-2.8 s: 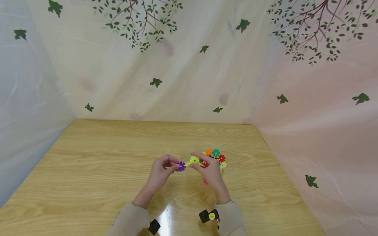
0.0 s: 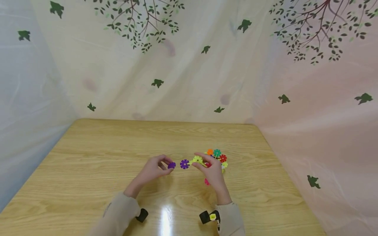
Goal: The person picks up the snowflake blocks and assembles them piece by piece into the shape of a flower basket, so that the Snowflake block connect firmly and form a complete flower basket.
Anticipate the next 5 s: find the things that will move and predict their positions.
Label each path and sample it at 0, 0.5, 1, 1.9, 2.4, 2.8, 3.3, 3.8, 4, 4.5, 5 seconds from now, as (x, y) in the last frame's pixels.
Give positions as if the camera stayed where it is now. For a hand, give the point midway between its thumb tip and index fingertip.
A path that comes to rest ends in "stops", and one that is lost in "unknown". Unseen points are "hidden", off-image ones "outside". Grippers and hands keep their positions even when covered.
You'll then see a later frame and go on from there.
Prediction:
purple snowflake block: (171, 165) (177, 167) (176, 170) (175, 173) (176, 174) (175, 174) (174, 172) (174, 169) (179, 169) (181, 168) (180, 174)
left hand: (173, 167) (179, 170) (178, 172) (177, 175) (178, 176) (178, 176) (177, 174) (177, 169) (180, 170) (182, 167) (184, 171)
right hand: (194, 158) (193, 158) (191, 161) (188, 163) (188, 163) (187, 163) (187, 161) (195, 158) (194, 157) (193, 158) (190, 161)

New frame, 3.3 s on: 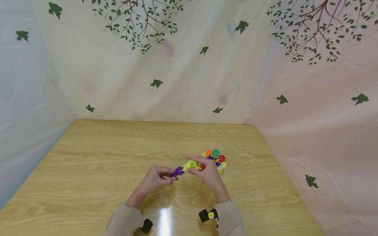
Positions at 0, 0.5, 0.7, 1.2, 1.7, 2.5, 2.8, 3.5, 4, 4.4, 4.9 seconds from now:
arched handle of linked snowflake blocks: (191, 164) (200, 160) (197, 160) (197, 161) (194, 164) (194, 165) (194, 166) (195, 166) (190, 157) (190, 152) (196, 153)
purple snowflake block: (174, 174) (174, 171) (179, 170) (181, 169) (180, 175) (180, 176) (180, 176) (180, 176) (177, 169) (179, 164) (184, 165)
left hand: (177, 176) (177, 171) (180, 172) (182, 169) (183, 173) (183, 173) (184, 174) (183, 173) (180, 166) (181, 161) (186, 162)
right hand: (187, 163) (195, 159) (194, 159) (192, 160) (190, 163) (188, 164) (189, 164) (189, 165) (206, 155) (209, 160) (192, 165)

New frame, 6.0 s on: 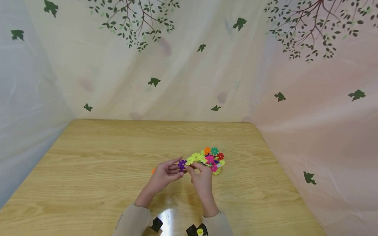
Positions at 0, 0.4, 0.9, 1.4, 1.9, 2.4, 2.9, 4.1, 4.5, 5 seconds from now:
arched handle of linked snowflake blocks: (196, 157) (196, 160) (200, 159) (201, 158) (203, 158) (204, 161) (205, 161) (202, 157) (200, 159) (197, 160)
left hand: (184, 166) (182, 167) (185, 168) (186, 168) (187, 168) (189, 169) (190, 168) (182, 168) (165, 163) (159, 172)

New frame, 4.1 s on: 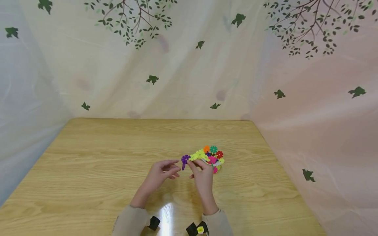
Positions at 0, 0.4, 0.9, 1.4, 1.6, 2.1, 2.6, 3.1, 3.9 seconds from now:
orange snowflake block: (153, 169) (153, 169) (156, 170) (155, 172) (155, 173) (168, 172) (174, 172) (176, 173) (178, 174)
left hand: (180, 165) (163, 160) (158, 169) (157, 173) (157, 172) (169, 172) (174, 174) (177, 174) (179, 175)
right hand: (188, 160) (187, 163) (185, 165) (185, 164) (186, 164) (187, 162) (186, 161) (184, 162) (182, 165)

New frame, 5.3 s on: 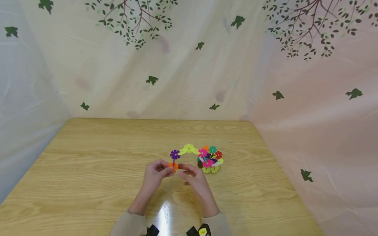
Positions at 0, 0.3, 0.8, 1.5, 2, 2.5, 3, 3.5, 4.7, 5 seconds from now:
arched handle of linked snowflake blocks: (189, 148) (183, 143) (204, 136) (189, 139) (168, 142) (171, 146) (173, 147) (174, 149) stops
purple snowflake block: (174, 162) (169, 157) (191, 148) (176, 150) (154, 151) (157, 156) (160, 158) (161, 160) stops
orange snowflake block: (173, 167) (169, 162) (190, 152) (175, 156) (152, 156) (156, 160) (158, 162) (160, 164) stops
multicolored snowflake block flower basket: (211, 160) (211, 160) (211, 160) (190, 164) (165, 168) (171, 169) (173, 169) stops
left hand: (173, 168) (169, 163) (189, 153) (175, 156) (152, 156) (155, 162) (157, 164) (160, 166) stops
right hand: (181, 167) (199, 161) (223, 150) (203, 155) (181, 161) (187, 159) (189, 159) (190, 160) stops

